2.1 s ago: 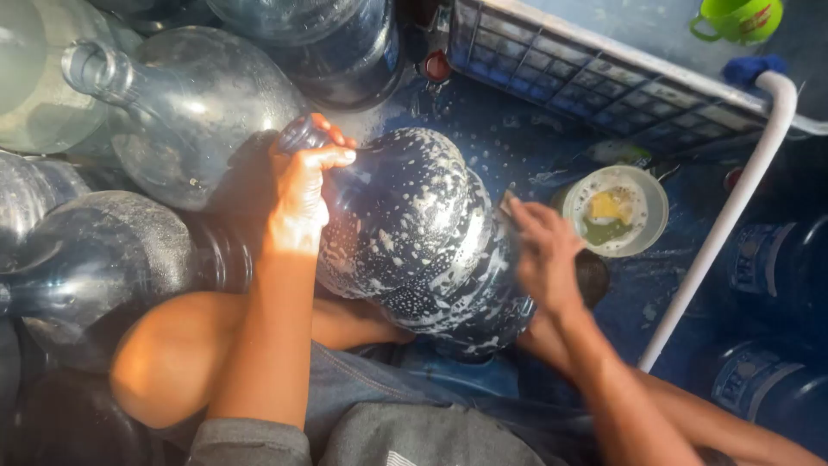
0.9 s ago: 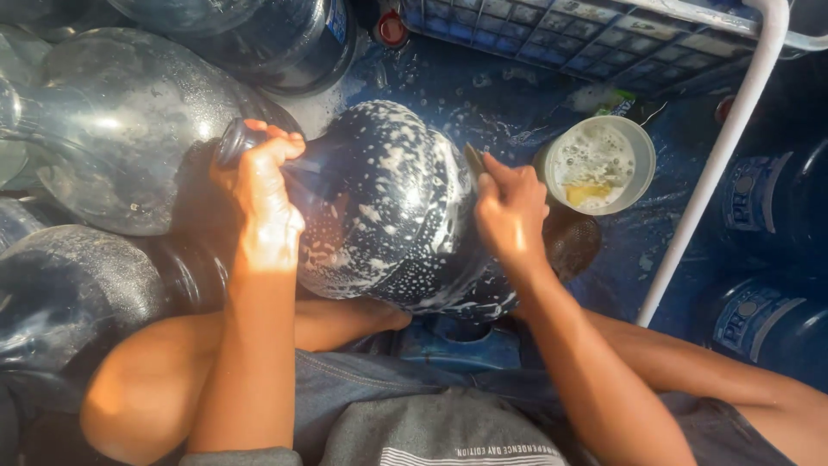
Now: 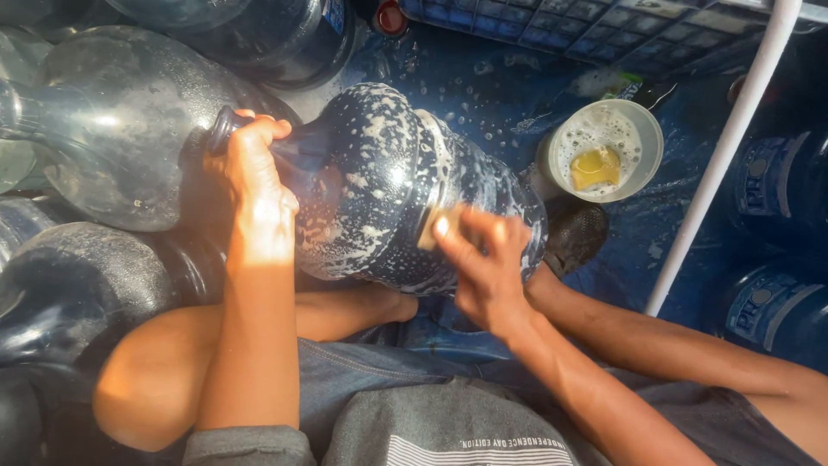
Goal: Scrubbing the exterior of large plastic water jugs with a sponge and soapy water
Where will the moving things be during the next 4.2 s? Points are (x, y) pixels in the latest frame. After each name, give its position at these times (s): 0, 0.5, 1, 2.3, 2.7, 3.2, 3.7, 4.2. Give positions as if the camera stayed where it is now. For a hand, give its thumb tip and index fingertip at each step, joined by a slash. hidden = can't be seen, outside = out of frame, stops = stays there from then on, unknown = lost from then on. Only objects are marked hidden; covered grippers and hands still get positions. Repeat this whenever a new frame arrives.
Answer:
soapy blue plastic water jug: (388, 194) (386, 195) (392, 185) (396, 183) (396, 188) (403, 206) (400, 196) (406, 168)
small green and yellow scrubbing sponge: (433, 228) (439, 282) (508, 173) (420, 218) (441, 239) (489, 163) (475, 223) (462, 227)
left hand: (280, 124)/(254, 108) (271, 119)/(248, 107) (305, 158)/(265, 119) (310, 155)/(278, 120) (307, 164)/(276, 125) (322, 192)/(296, 146) (321, 143)/(294, 116) (325, 145)/(285, 119)
right hand: (456, 244)/(428, 226) (467, 296)/(433, 289) (518, 199)/(510, 167) (430, 245)/(426, 207) (460, 268)/(438, 241) (501, 191)/(492, 141) (468, 263)/(479, 205) (439, 252)/(454, 217)

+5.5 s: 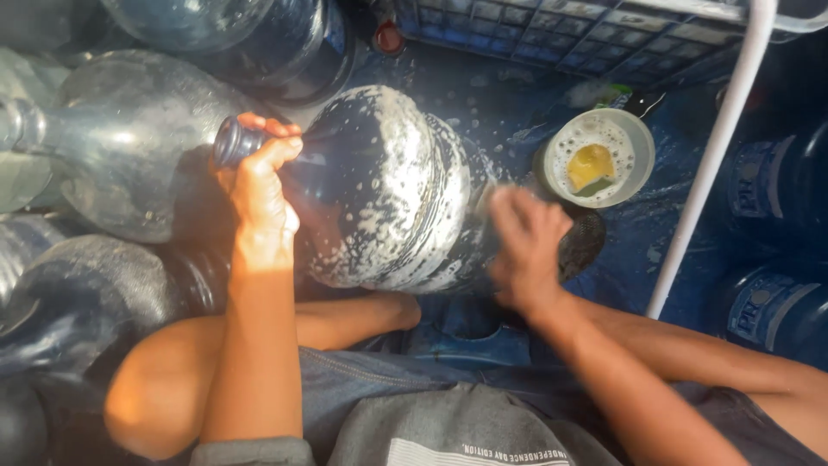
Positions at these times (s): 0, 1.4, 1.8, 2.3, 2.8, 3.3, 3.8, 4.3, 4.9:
soapy blue plastic water jug: (386, 192) (386, 172) (388, 176) (387, 176) (377, 166) (375, 161) (381, 167) (384, 168) (376, 178)
small green and yellow scrubbing sponge: (489, 201) (458, 121) (490, 155) (482, 211) (496, 173) (473, 183) (592, 135) (501, 126) (469, 146)
left hand: (297, 143)/(262, 124) (312, 147)/(264, 136) (311, 149)/(268, 132) (296, 151)/(254, 133) (299, 138)/(256, 122) (261, 134)/(229, 128) (265, 138)/(232, 122) (281, 135)/(246, 117) (283, 144)/(249, 120)
right hand: (502, 238)/(488, 195) (464, 142)/(468, 109) (492, 183)/(499, 140) (466, 232)/(487, 193) (485, 196)/(502, 163) (458, 206)/(472, 172) (593, 160)/(594, 126) (511, 158)/(515, 118) (484, 175)/(472, 142)

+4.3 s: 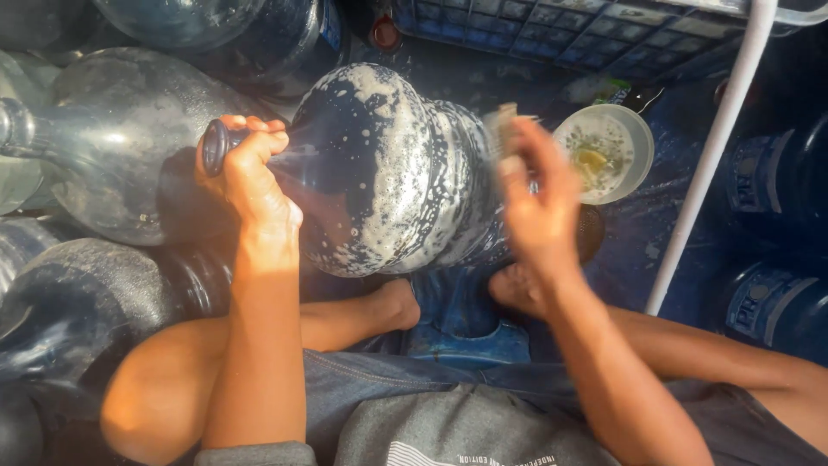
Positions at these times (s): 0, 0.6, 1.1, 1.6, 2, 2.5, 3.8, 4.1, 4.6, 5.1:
soapy blue plastic water jug: (383, 172) (374, 182) (382, 187) (390, 184) (394, 179) (386, 175) (387, 178) (387, 177) (390, 189) (390, 188)
small green and yellow scrubbing sponge: (502, 131) (469, 152) (479, 184) (449, 255) (586, 150) (493, 167) (502, 159) (500, 200) (501, 154) (496, 152)
left hand: (278, 138)/(242, 120) (280, 148)/(244, 124) (265, 112)/(236, 125) (253, 116)/(226, 133) (281, 137)/(245, 123) (251, 150)/(222, 136) (263, 146)/(237, 130) (267, 148)/(239, 130) (280, 158)/(252, 132) (292, 152)/(265, 124)
right hand: (512, 163)/(517, 124) (484, 181)/(472, 149) (492, 210)/(481, 180) (462, 277)/(444, 261) (593, 165)/(589, 143) (488, 191)/(504, 152) (502, 182)/(513, 149) (493, 221)/(515, 184) (502, 167)/(503, 144) (495, 174)/(502, 145)

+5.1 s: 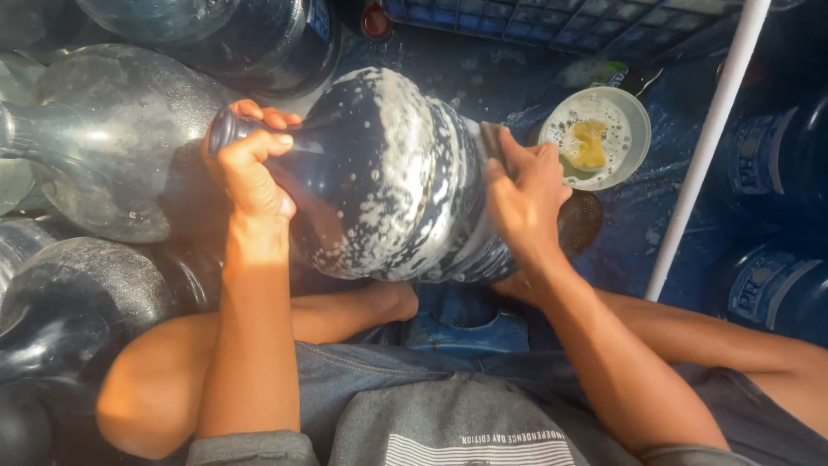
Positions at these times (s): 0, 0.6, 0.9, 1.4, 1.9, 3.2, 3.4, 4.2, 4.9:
soapy blue plastic water jug: (386, 181) (400, 182) (396, 173) (396, 163) (397, 169) (389, 175) (390, 176) (403, 163) (389, 171)
small green and yellow scrubbing sponge: (493, 142) (468, 108) (483, 199) (483, 177) (504, 226) (461, 259) (503, 189) (589, 130) (481, 130)
left hand: (284, 147)/(256, 118) (305, 133)/(280, 114) (267, 110)/(255, 104) (262, 99)/(254, 93) (258, 109)/(244, 103) (258, 114)/(244, 105) (258, 115)/(243, 106) (317, 122)/(275, 99) (281, 128)/(248, 108)
right hand: (492, 165)/(499, 135) (483, 114)/(477, 108) (491, 227)/(493, 191) (485, 204)/(489, 178) (488, 251)/(515, 211) (465, 282)/(462, 256) (498, 224)/(513, 181) (598, 147)/(595, 123) (488, 161)/(489, 128)

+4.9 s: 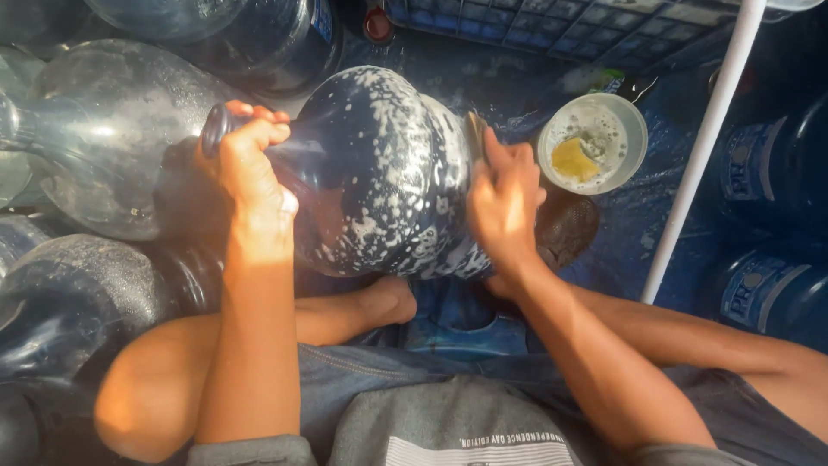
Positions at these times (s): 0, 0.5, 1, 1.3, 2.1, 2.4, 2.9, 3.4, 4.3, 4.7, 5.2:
soapy blue plastic water jug: (386, 175) (386, 169) (382, 167) (379, 158) (386, 166) (387, 160) (387, 165) (389, 159) (384, 170) stops
small green and yellow scrubbing sponge: (475, 136) (441, 203) (476, 220) (430, 243) (426, 256) (455, 220) (482, 180) (433, 218) (420, 227) (448, 167) (417, 200)
left hand: (281, 133)/(248, 113) (278, 120)/(250, 106) (266, 115)/(239, 106) (248, 114)/(234, 102) (253, 122)/(236, 114) (245, 122)/(231, 117) (259, 116)/(236, 112) (256, 105)/(248, 108) (261, 119)/(236, 108) (283, 126)/(253, 116) (285, 122)/(254, 106)
right hand: (481, 166)/(482, 135) (443, 237)/(447, 200) (489, 220)/(471, 224) (447, 248)/(431, 245) (431, 256)/(420, 263) (462, 229)/(459, 214) (469, 206)/(490, 159) (448, 238)/(434, 217) (444, 251)/(420, 227) (457, 185)/(444, 155) (422, 214)/(430, 222)

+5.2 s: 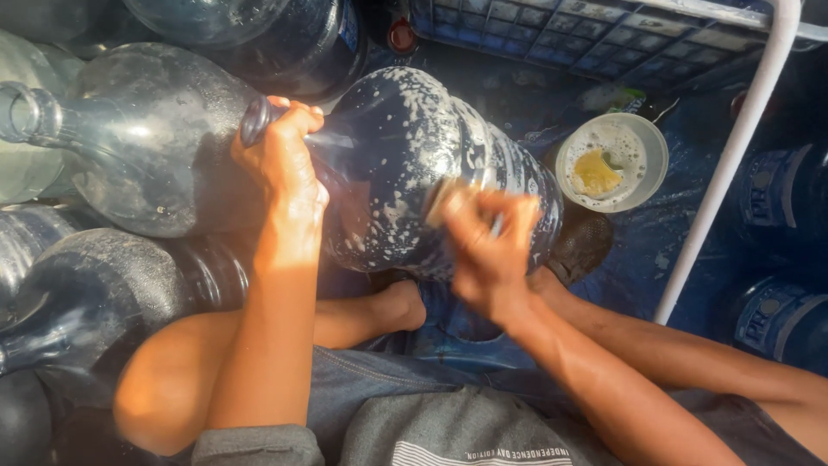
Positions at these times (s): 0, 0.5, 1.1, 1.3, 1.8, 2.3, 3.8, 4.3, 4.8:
soapy blue plastic water jug: (411, 176) (411, 184) (401, 181) (404, 184) (404, 178) (408, 164) (405, 191) (407, 195) (404, 209)
small green and yellow scrubbing sponge: (442, 202) (628, 153) (521, 194) (511, 237) (520, 220) (531, 215) (546, 213) (512, 211) (536, 198)
left hand: (316, 120)/(288, 104) (297, 138)/(279, 119) (281, 143)/(253, 131) (290, 145)/(264, 132) (282, 134)/(266, 129) (279, 109)/(266, 105) (305, 124)/(259, 135) (303, 130)/(265, 125) (302, 143)/(274, 125)
right hand: (446, 216)/(453, 224) (641, 169)/(632, 148) (508, 209)/(527, 181) (493, 255)/(512, 226) (519, 242)/(526, 220) (536, 215)/(510, 227) (539, 236)/(552, 207) (508, 239)/(514, 205) (539, 221)/(536, 190)

